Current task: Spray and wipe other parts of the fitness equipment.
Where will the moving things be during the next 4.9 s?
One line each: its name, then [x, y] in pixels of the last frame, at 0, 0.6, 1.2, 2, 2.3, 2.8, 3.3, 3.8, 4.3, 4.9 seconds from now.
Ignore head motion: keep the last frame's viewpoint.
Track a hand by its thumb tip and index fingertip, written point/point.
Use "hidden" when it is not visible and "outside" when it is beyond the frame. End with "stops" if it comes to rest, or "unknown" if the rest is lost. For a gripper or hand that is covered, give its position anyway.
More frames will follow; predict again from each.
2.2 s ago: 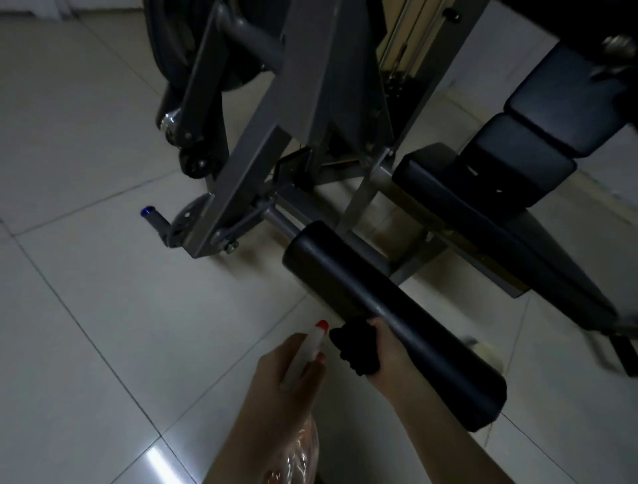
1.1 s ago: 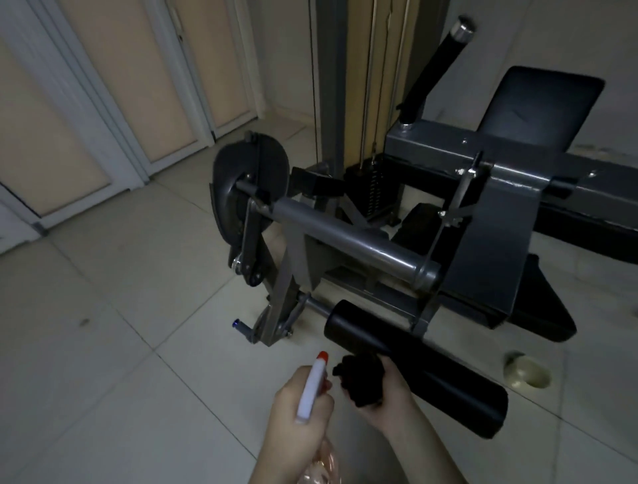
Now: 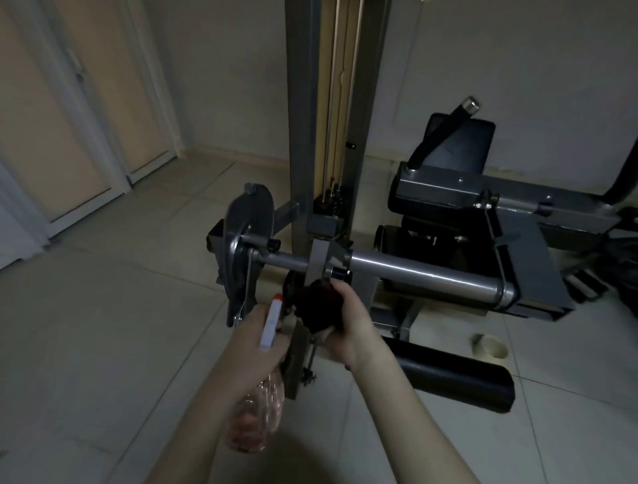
pink spray bottle with white and red trigger: [258, 384] [278, 244] [311, 204] [334, 213] [333, 218] [329, 223] [327, 230] [325, 228] [324, 227] [332, 228]
dark cleaning cloth: [318, 305] [369, 208] [376, 218] [376, 218] [372, 214] [394, 184] [387, 206] [386, 187] [387, 208] [423, 239]
left hand: [282, 326]/[287, 323] [303, 206]/[310, 204] [340, 165]/[348, 176] [363, 176]/[366, 181] [358, 182]/[363, 187] [355, 188]/[360, 193] [347, 198]/[353, 200] [346, 196]/[353, 197] [346, 194]/[353, 196] [367, 210]/[360, 213]
right hand: [329, 284]/[311, 293] [379, 191]/[365, 197] [385, 201]/[374, 209] [382, 200]/[377, 208] [381, 198]/[381, 203] [388, 200]/[390, 187] [382, 216]/[384, 208] [379, 193]/[381, 182] [384, 227]/[384, 215] [429, 226]/[419, 226]

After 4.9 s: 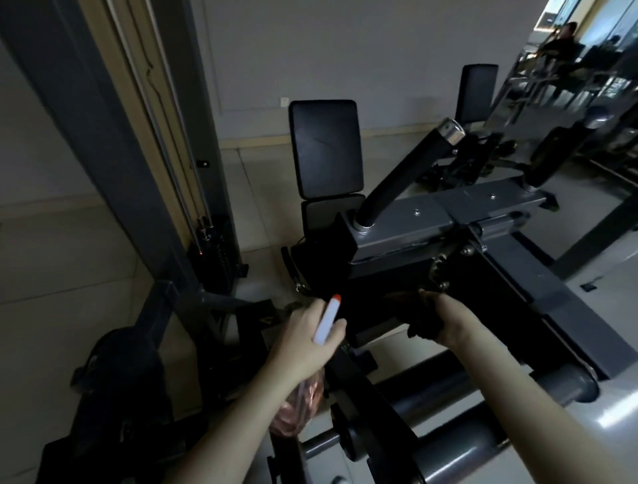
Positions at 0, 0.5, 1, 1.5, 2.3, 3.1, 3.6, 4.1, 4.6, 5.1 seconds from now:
pink spray bottle with white and red trigger: [303, 379] [358, 346] [372, 341] [337, 359] [334, 362] [342, 354] [333, 354] [329, 349] [326, 351] [324, 355]
dark cleaning cloth: [419, 314] [441, 316] [438, 312] [436, 312] [405, 255] [396, 264] [383, 271] [368, 279] [407, 254] [393, 257]
left hand: [341, 320]/[329, 326] [387, 298]/[385, 300] [402, 288]/[394, 292] [359, 305]/[353, 311] [348, 314]/[351, 311] [356, 311]/[355, 301] [346, 316]/[346, 308] [338, 311]/[337, 307] [334, 313]/[336, 310] [331, 318]/[332, 306]
right hand: [417, 294]/[400, 295] [445, 290]/[439, 288] [439, 287]/[436, 285] [436, 287]/[433, 285] [417, 248]/[409, 250] [409, 257]/[399, 263] unknown

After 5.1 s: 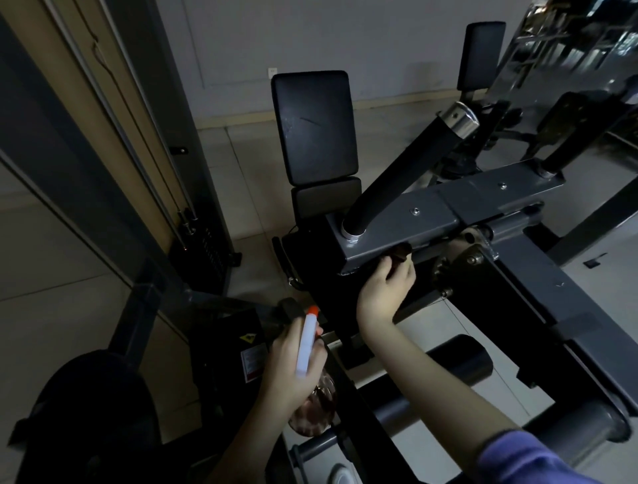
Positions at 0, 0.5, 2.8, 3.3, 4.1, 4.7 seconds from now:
pink spray bottle with white and red trigger: [311, 385] [312, 381] [314, 381] [313, 382] [273, 457] outside
dark cleaning cloth: [389, 263] [357, 286] [400, 268] [364, 287] [339, 345] [217, 470]
left hand: [319, 340]/[319, 325] [314, 341]/[316, 334] [316, 339]/[318, 331] [315, 338]/[317, 334] [288, 396]/[292, 398] outside
right hand: [389, 258]/[406, 249] [349, 290]/[362, 261] [406, 267]/[404, 267] [340, 270]/[360, 264] [347, 306]/[322, 314] [207, 414]/[199, 417]

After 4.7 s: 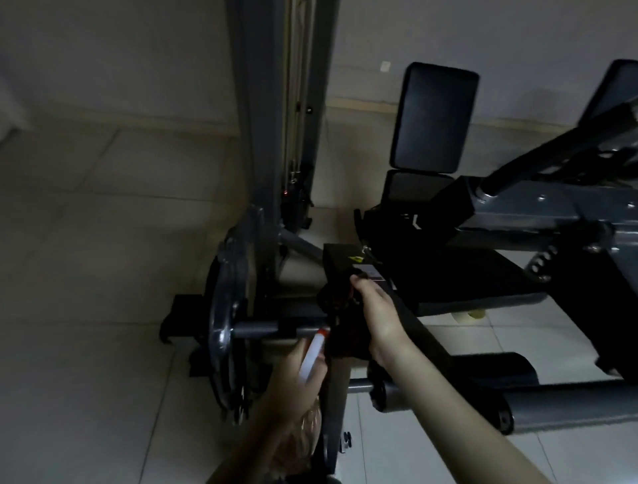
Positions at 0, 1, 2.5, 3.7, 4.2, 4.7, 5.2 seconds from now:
pink spray bottle with white and red trigger: [299, 414] [266, 459] [252, 450] [241, 450] [249, 450] [251, 447] [245, 450]
dark cleaning cloth: [348, 317] [309, 333] [273, 335] [250, 333] [280, 335] [281, 332] [265, 326]
left hand: [321, 355]/[327, 346] [265, 379]/[273, 388] [263, 375]/[270, 370] [250, 381]/[254, 387] [258, 383]/[262, 390] [263, 379]/[267, 384] [264, 382]/[271, 377]
right hand: [351, 278]/[343, 279] [305, 303]/[306, 299] [269, 304]/[276, 310] [237, 336]/[242, 314] [282, 316]/[284, 309] [300, 310]/[293, 314] [278, 294]/[282, 303]

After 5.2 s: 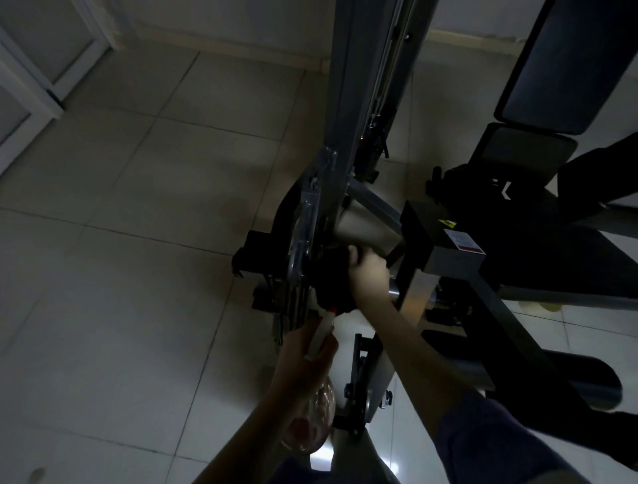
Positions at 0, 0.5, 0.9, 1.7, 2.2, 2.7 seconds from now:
pink spray bottle with white and red trigger: [310, 394] [300, 399] [300, 401] [335, 468] outside outside
dark cleaning cloth: [334, 278] [328, 277] [344, 283] [395, 391] [383, 437] [359, 448]
left hand: [333, 335]/[341, 332] [323, 340]/[333, 337] [328, 340]/[337, 340] [361, 405]/[369, 406] [349, 462]/[354, 461] [331, 469]/[332, 464]
right hand: [352, 248]/[354, 258] [311, 267]/[320, 262] [349, 269]/[356, 277] [406, 370]/[401, 359] [392, 419]/[390, 409] [369, 434]/[370, 421]

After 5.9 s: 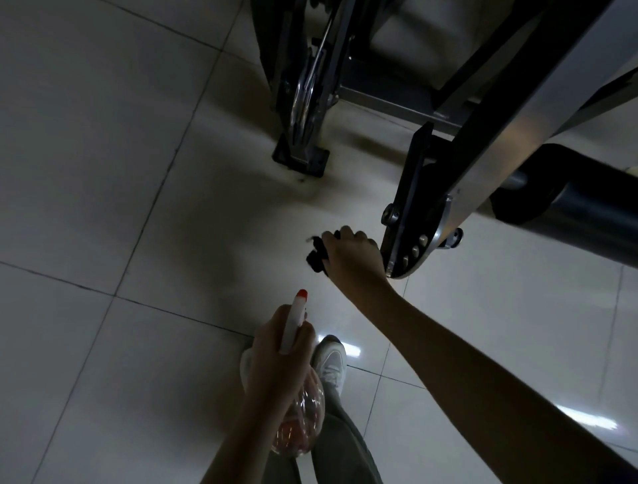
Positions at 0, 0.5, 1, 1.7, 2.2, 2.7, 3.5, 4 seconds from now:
dark cleaning cloth: hidden [327, 254] [346, 266] [97, 181] outside outside outside outside

